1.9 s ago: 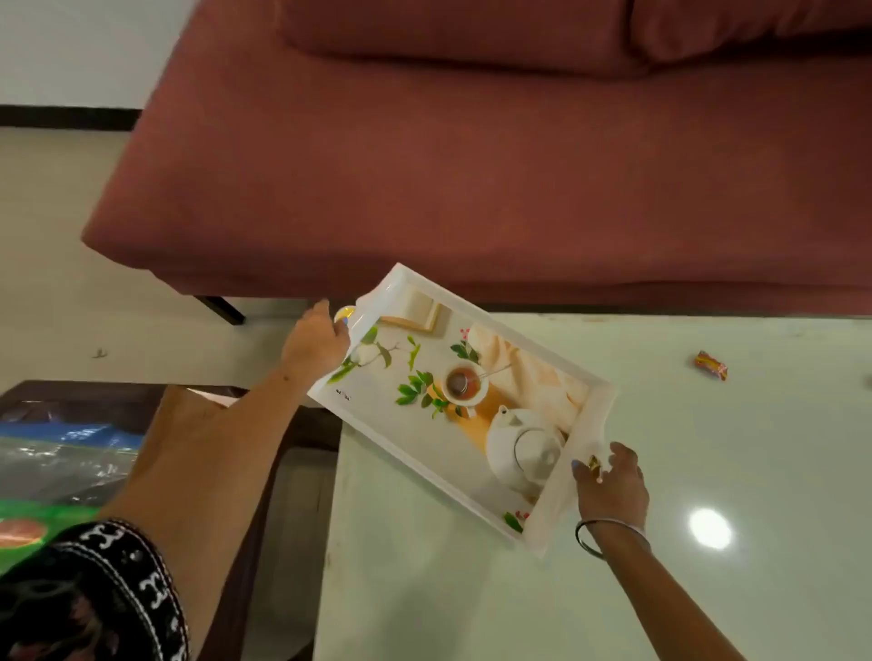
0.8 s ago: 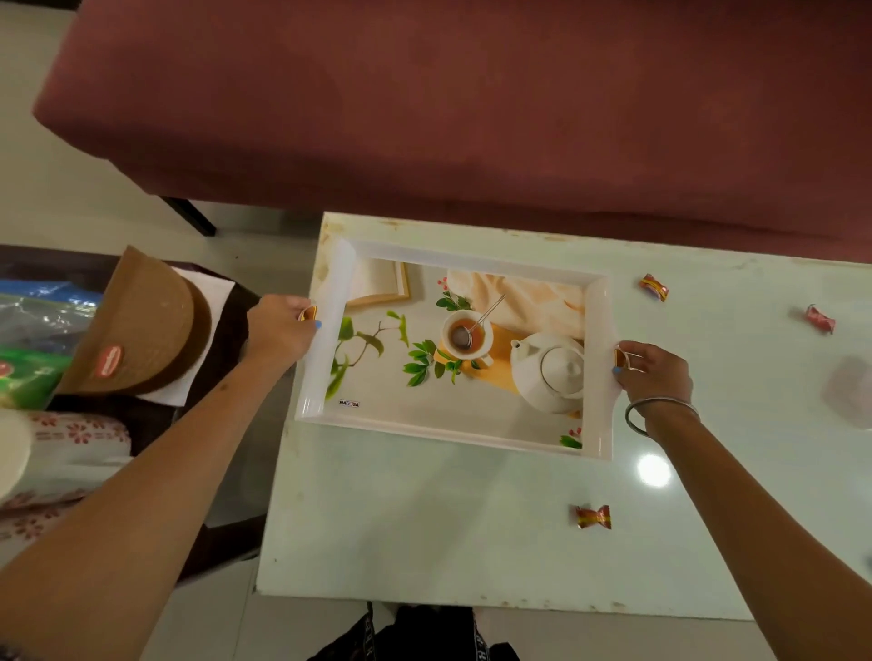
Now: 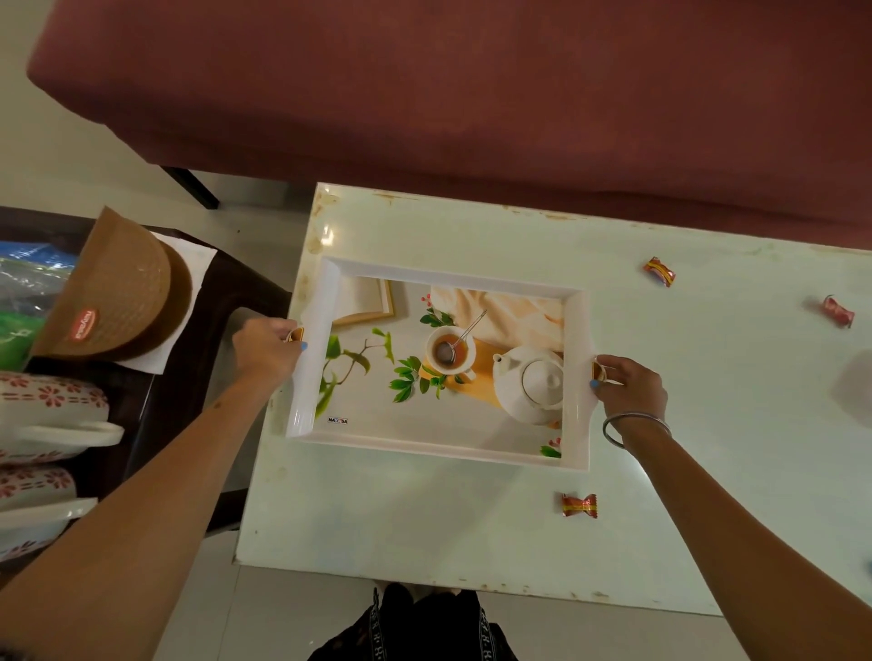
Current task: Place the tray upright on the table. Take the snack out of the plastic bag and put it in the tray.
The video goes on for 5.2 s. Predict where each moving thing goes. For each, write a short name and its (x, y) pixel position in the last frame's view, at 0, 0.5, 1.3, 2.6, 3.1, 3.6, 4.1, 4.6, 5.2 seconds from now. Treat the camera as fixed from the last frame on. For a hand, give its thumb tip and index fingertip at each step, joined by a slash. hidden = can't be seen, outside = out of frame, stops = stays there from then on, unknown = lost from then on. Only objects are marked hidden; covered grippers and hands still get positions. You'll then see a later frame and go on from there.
clear zip bag with blue seal: (30, 293) (30, 293) outside outside (305, 92) (434, 287) (440, 266) (445, 286) (482, 323)
green snack packet: (16, 341) (16, 341) outside outside (186, 338) (414, 411) (422, 393) (431, 386) (441, 379)
black and orange snack packet: hidden hidden outside outside hidden hidden hidden hidden (515, 349)
left hand: (307, 341)/(291, 320) (282, 338)/(264, 315) outside outside unknown
right hand: (595, 383)/(599, 361) (594, 357)/(607, 341) outside outside unknown

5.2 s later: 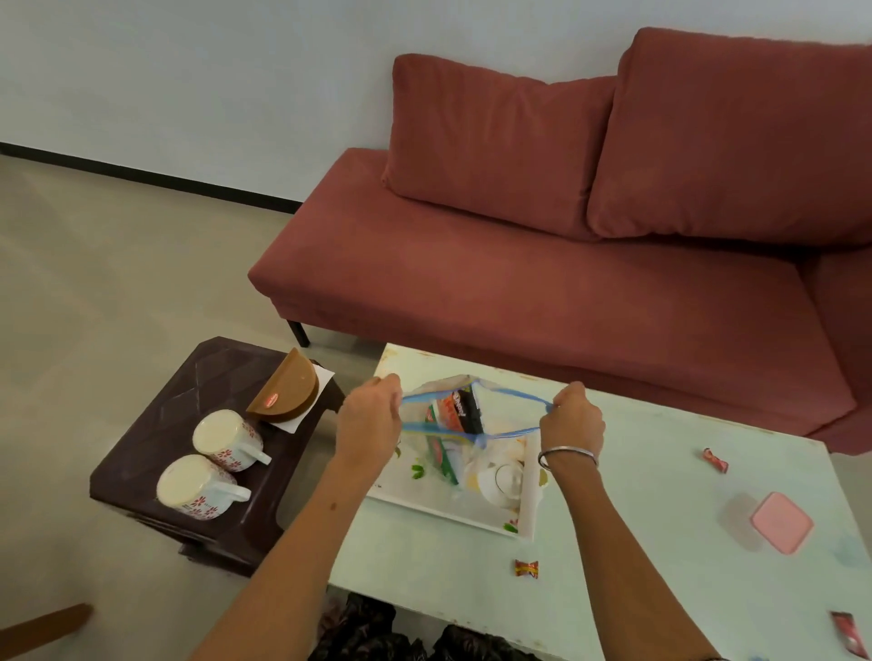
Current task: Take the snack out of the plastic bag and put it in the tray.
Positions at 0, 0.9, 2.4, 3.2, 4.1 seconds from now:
clear zip bag with blue seal: (466, 425) (474, 459) (481, 452) (485, 467) (454, 444)
green snack packet: (440, 450) (424, 518) (451, 468) (464, 457) (528, 441)
black and orange snack packet: (459, 410) (442, 442) (546, 503) stops
left hand: (392, 407)/(400, 409) (431, 444)/(431, 407) (436, 443)/(437, 412) (442, 455)/(447, 428) (395, 456)/(408, 427)
right hand: (559, 415)/(556, 406) (452, 444)/(460, 448) (569, 425)/(566, 422) (468, 430)/(479, 439) (549, 438)/(539, 433)

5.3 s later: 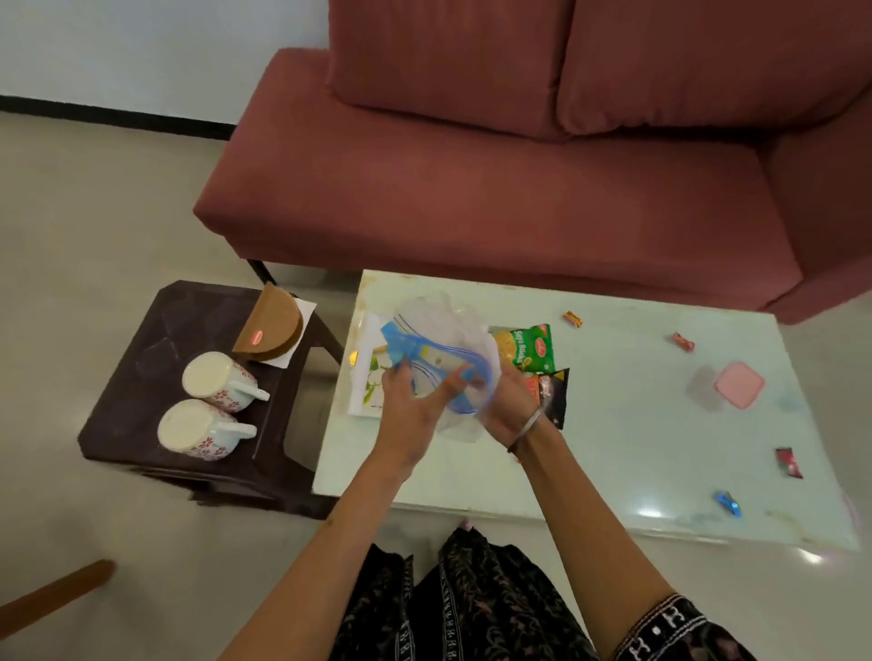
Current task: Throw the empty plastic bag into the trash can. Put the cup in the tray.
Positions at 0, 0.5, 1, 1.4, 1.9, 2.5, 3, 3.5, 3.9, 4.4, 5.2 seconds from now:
clear zip bag with blue seal: (443, 365) (484, 439) (732, 527) outside outside outside outside (815, 503) outside hidden hidden
left hand: (477, 369)/(449, 360) (493, 436)/(475, 414) (713, 531)/(711, 514) outside outside outside outside outside outside/(868, 416) outside/(823, 381) (543, 508)/(490, 488)
right hand: (457, 359)/(448, 350) (494, 472)/(501, 454) (739, 538)/(712, 502) outside outside outside outside (836, 511)/(824, 502) outside outside (612, 438)/(594, 411)

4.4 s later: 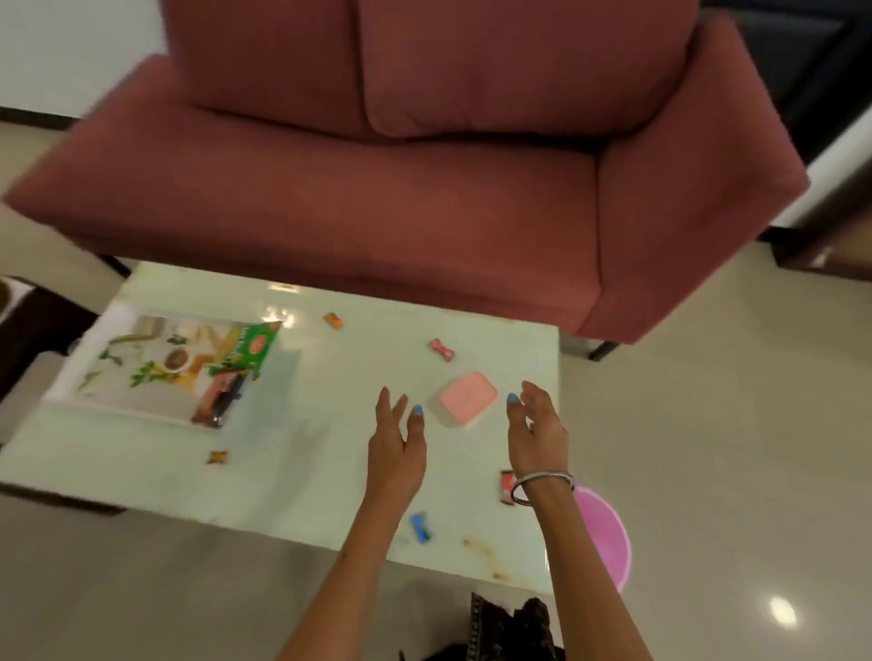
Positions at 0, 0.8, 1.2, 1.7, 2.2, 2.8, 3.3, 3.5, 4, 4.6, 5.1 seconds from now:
white mug with red flowers: outside outside outside outside outside outside outside (36, 344) (155, 340) (158, 348) (119, 332)
white mug with red flowers: outside outside outside outside outside outside outside (5, 384) (156, 377) (154, 379) (141, 385)
left hand: (416, 406)/(390, 384) outside outside outside outside outside outside outside (144, 392)/(132, 363) (150, 394)/(132, 360) outside
right hand: (513, 397)/(519, 382) outside outside outside outside outside outside (6, 357)/(13, 313) (150, 353)/(138, 318) (168, 360)/(146, 326) (49, 327)/(72, 295)

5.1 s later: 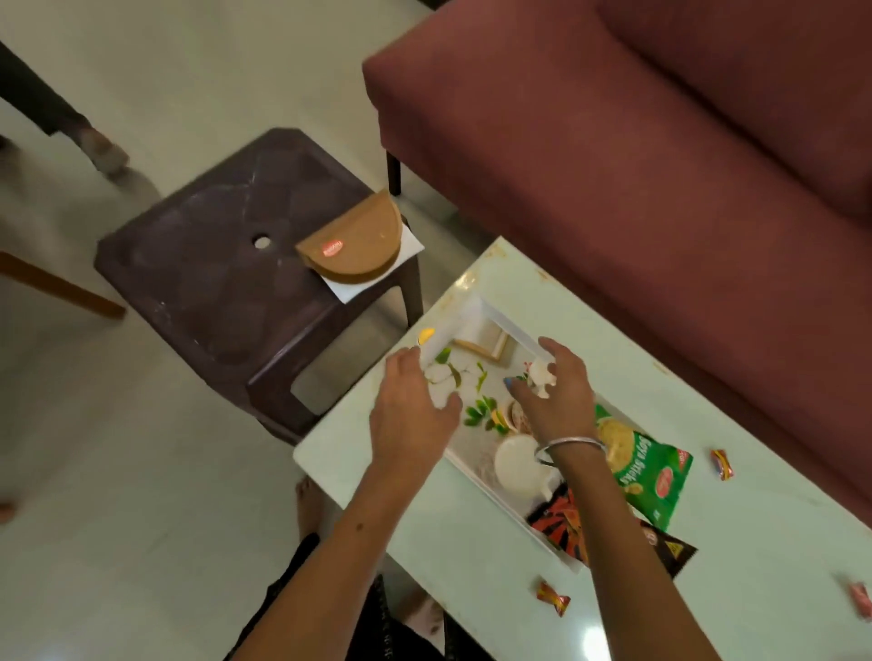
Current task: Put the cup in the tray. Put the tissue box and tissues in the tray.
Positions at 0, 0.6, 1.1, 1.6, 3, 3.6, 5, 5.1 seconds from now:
brown semicircular tissue holder: (354, 240) (361, 233) (354, 212) (392, 242) hidden (444, 354) (459, 373) (460, 375)
white paper tissue: (375, 267) (375, 267) (375, 267) (375, 267) (375, 267) (372, 258) (463, 373) (462, 374)
left hand: (451, 387)/(416, 343) (345, 265)/(334, 226) (346, 252)/(337, 193) (376, 267)/(372, 224) (372, 299)/(378, 287) (354, 261)/(322, 235) (445, 397)/(444, 389) (443, 398)/(441, 391)
right hand: (500, 377)/(532, 337) (368, 247)/(400, 251) (345, 227)/(358, 225) (393, 235)/(424, 236) (430, 307)/(441, 307) (357, 276)/(387, 291) (443, 411)/(447, 410) (442, 414)/(445, 412)

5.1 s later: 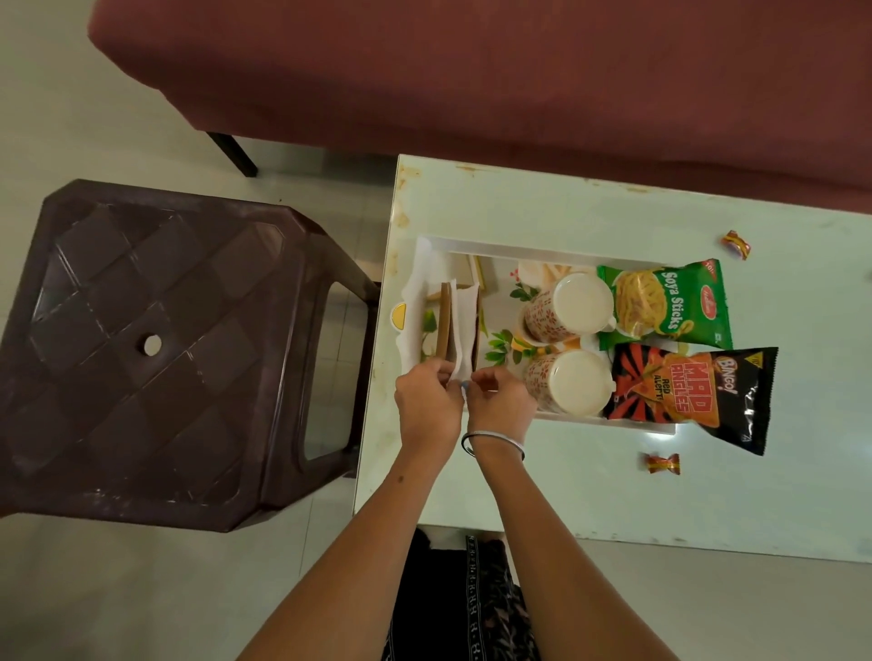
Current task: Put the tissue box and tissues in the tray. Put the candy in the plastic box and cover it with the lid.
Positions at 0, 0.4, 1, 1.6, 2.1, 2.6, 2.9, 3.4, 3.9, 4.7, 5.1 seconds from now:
white printed serving tray: (538, 335) (538, 335) (530, 335) (526, 341) (533, 340) (624, 343) (700, 351) (720, 363) (711, 359) stops
brown semicircular tissue holder: (458, 330) (485, 337) stops
white paper tissue: (463, 331) (480, 340) stops
left hand: (464, 371)/(456, 365) (441, 372)/(431, 374) (405, 312)/(385, 306) (408, 327)/(398, 316) (411, 322)/(404, 313) (492, 333)/(494, 320) (563, 344)/(575, 332) (583, 357)/(598, 348) (581, 350)/(581, 341) outside outside
right hand: (471, 384)/(471, 379) (528, 361)/(523, 378) (769, 378)/(766, 372) (718, 348)/(711, 361) (726, 351)/(716, 359) (821, 346)/(824, 363) outside outside outside/(871, 376) outside outside

